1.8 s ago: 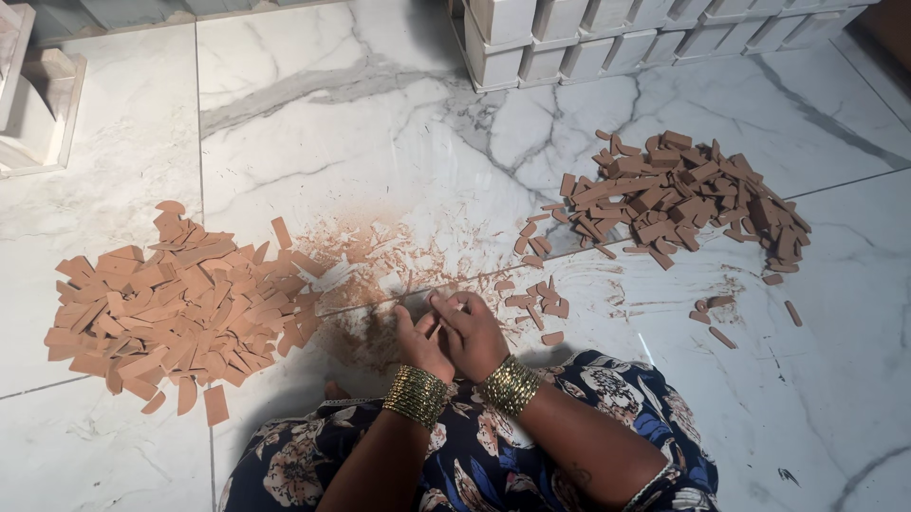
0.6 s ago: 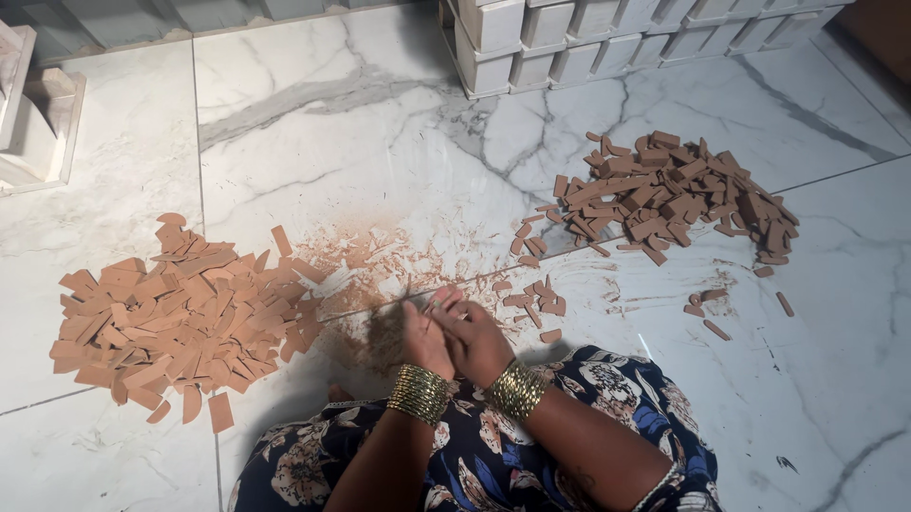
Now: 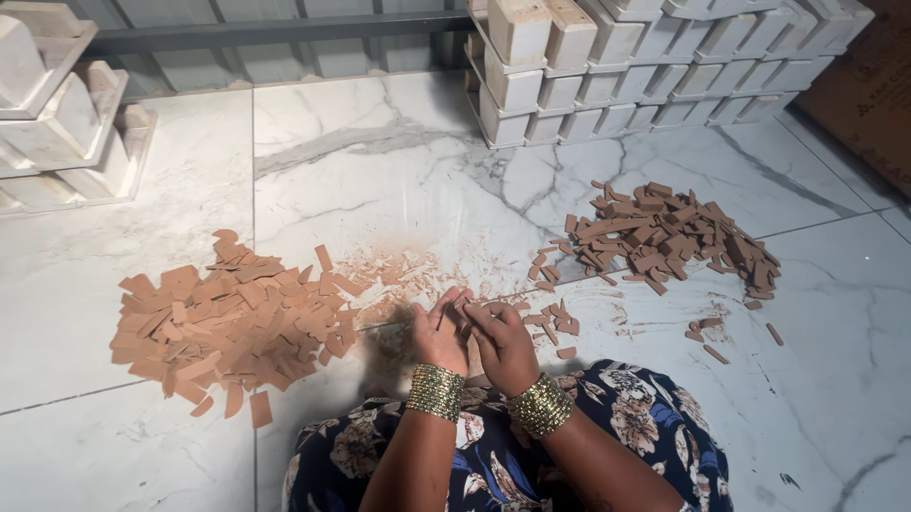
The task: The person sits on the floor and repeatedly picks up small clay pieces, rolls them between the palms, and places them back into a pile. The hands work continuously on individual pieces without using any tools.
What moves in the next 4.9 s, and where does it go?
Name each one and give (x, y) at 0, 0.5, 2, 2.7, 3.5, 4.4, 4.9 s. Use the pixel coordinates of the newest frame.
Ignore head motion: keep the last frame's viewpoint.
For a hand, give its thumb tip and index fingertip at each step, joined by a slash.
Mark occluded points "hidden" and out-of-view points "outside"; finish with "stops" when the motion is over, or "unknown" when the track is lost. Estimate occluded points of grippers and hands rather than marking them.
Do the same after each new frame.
small brown clay piece: (461, 309) (356, 324) hidden hidden hidden hidden hidden
small flat brown clay piece: (558, 311) (558, 311) (529, 308) (467, 324) (458, 335) (446, 322) (458, 317)
left hand: (412, 306)/(454, 292) (329, 310)/(343, 303) (467, 346)/(467, 340) (442, 332)/(471, 316) (434, 321)/(458, 310) (434, 323)/(445, 317) (446, 320)/(471, 310)
right hand: (478, 331)/(468, 305) (374, 337)/(372, 316) (519, 333)/(531, 319) (469, 338)/(461, 311) (466, 351)/(449, 328) (484, 357)/(455, 341) (476, 334)/(457, 308)

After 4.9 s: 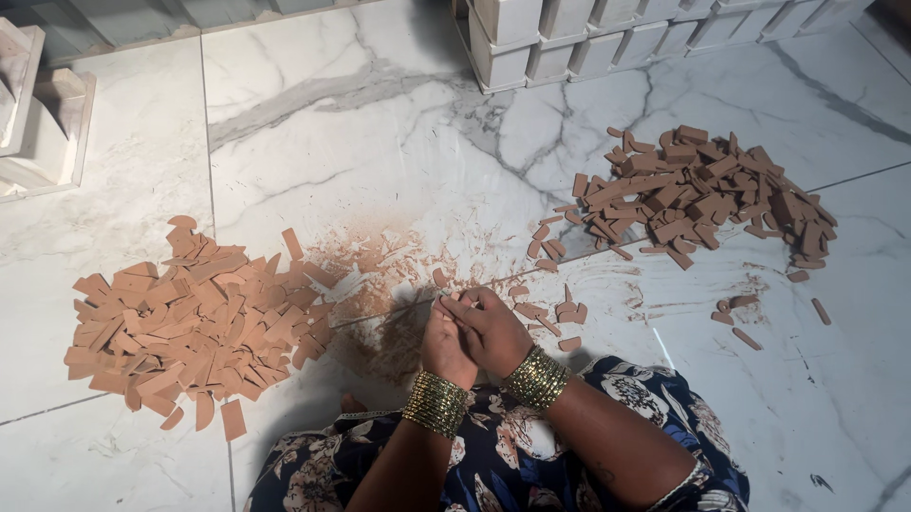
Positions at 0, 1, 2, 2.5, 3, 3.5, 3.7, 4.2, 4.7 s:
small flat brown clay piece: (444, 309) (445, 312) (448, 310) (464, 309) (481, 301) (498, 306) (494, 299) (466, 316) (470, 308)
left hand: (438, 302)/(466, 289) (415, 304)/(453, 287) (418, 311)/(452, 290) (439, 315)/(468, 294) (472, 305)/(483, 292) (491, 301)/(493, 294) (497, 308)/(490, 292) (457, 298)/(469, 298) (453, 301)/(456, 301)
right hand: (467, 322)/(444, 296) (456, 328)/(442, 302) (460, 320)/(446, 295) (468, 312)/(461, 287) (494, 309)/(484, 279) (506, 309)/(500, 282) (507, 310)/(499, 282) (486, 334)/(468, 309) (484, 326)/(472, 299)

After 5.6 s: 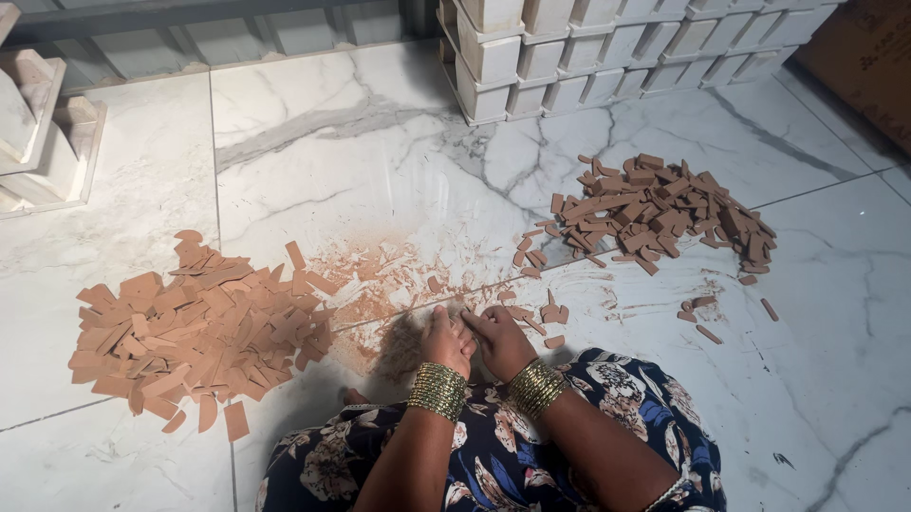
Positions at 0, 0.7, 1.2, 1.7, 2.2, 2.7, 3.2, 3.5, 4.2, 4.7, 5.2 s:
small flat brown clay piece: (460, 320) (341, 304) hidden hidden hidden hidden hidden hidden hidden hidden hidden
small brown clay chip: (433, 284) (433, 284) (441, 279) (439, 313) (459, 322) (456, 322) (444, 335) (451, 331) (447, 333) (454, 329) (451, 324)
left hand: (441, 305)/(449, 309) (322, 288)/(314, 285) (436, 306)/(424, 297) (412, 309)/(438, 292) (423, 315)/(463, 302) (414, 318)/(449, 304) (404, 323)/(441, 310) (411, 323)/(444, 312) (408, 325)/(442, 316) (415, 324)/(445, 317) (444, 316)/(461, 306)
right hand: (479, 339)/(465, 316) (353, 326)/(350, 289) (442, 289)/(452, 280) (448, 326)/(445, 322) (467, 344)/(455, 317) (464, 347)/(451, 320) (451, 347)/(437, 329) (456, 346)/(445, 323) (449, 354)/(439, 326) (455, 342)/(452, 326) (461, 342)/(446, 314)

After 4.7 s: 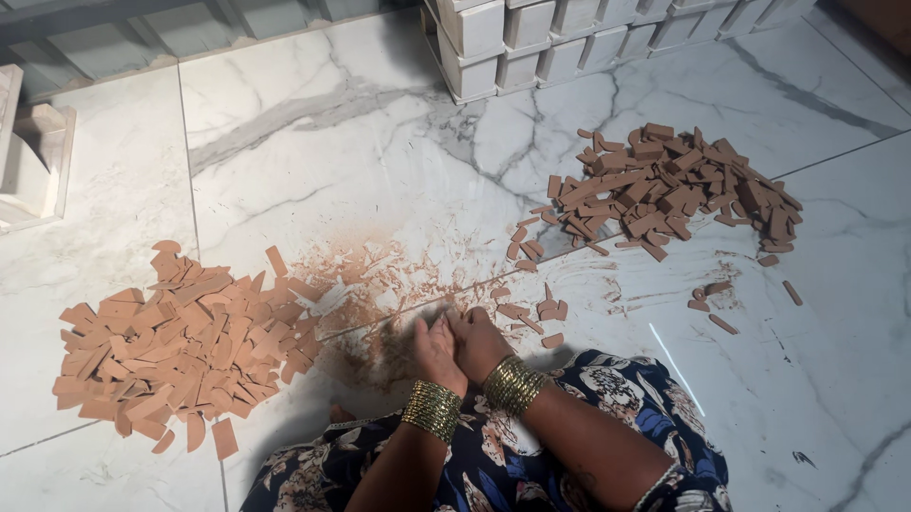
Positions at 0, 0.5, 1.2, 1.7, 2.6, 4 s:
left hand: (410, 320)/(442, 310) (439, 311)/(457, 298) (415, 316)/(459, 303) (411, 322)/(454, 305) (384, 320)/(412, 296) (388, 315)/(416, 291)
right hand: (451, 338)/(448, 320) (457, 339)/(439, 311) (448, 350)/(428, 324) (449, 340)/(435, 308) (449, 357)/(432, 327) (451, 354)/(435, 333)

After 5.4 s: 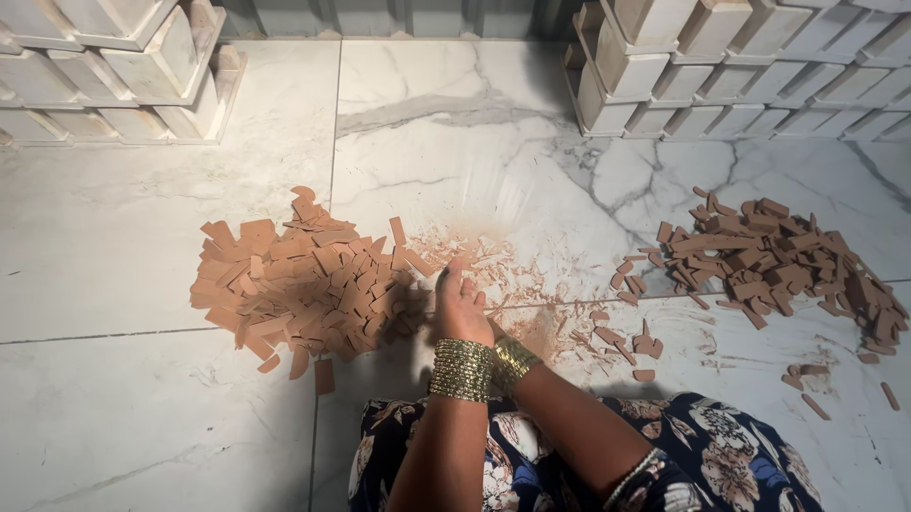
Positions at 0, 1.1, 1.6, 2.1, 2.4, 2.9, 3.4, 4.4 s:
oblong brown clay piece: (645, 344) hidden (551, 332) (533, 334) (527, 334) (531, 327) (525, 333) (525, 332)
left hand: (454, 273)/(454, 258) (520, 328)/(517, 324) (497, 314)/(527, 308) (496, 310)/(521, 294) (490, 309)/(513, 292) (471, 306)/(499, 286) stops
right hand: (445, 338)/(441, 320) (610, 346)/(616, 339) (558, 335)/(541, 325) (537, 357)/(527, 325) (531, 352)/(522, 331) (534, 356)/(521, 324) (527, 358)/(511, 328) (517, 350)/(508, 325)

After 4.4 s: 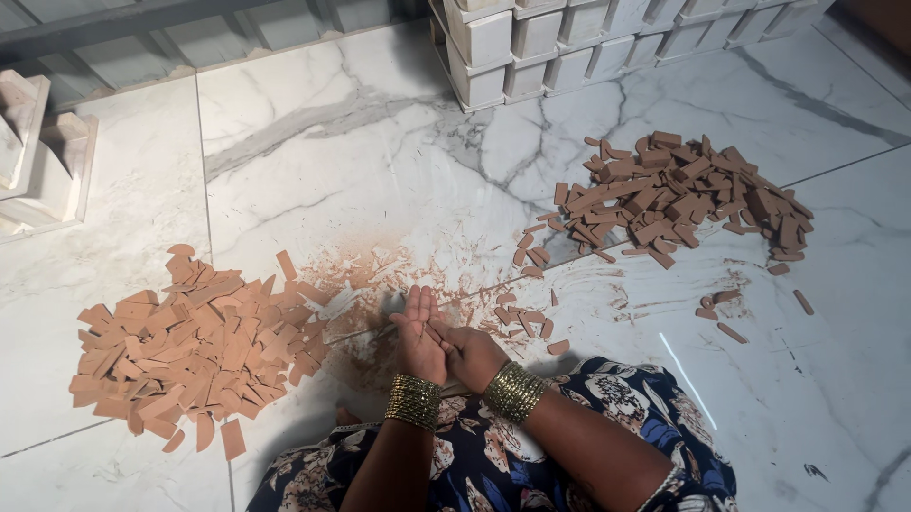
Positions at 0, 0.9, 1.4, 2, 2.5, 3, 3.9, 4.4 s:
oblong brown clay piece: (436, 334) (462, 308) (448, 335) (447, 321) (433, 349) (437, 347) (440, 340) (430, 353)
left hand: (382, 317)/(413, 287) (446, 310)/(456, 290) (388, 318)/(435, 287) (395, 323)/(433, 297) (374, 327)/(409, 296) (378, 326)/(415, 296) (379, 321)/(413, 293) (377, 324)/(406, 293)
right hand: (442, 350)/(429, 327) (460, 326)/(469, 297) (458, 350)/(437, 322) (454, 347)/(440, 317) (443, 365)/(432, 338) (445, 363)/(431, 336) (447, 363)/(436, 336) (441, 377)/(427, 343)

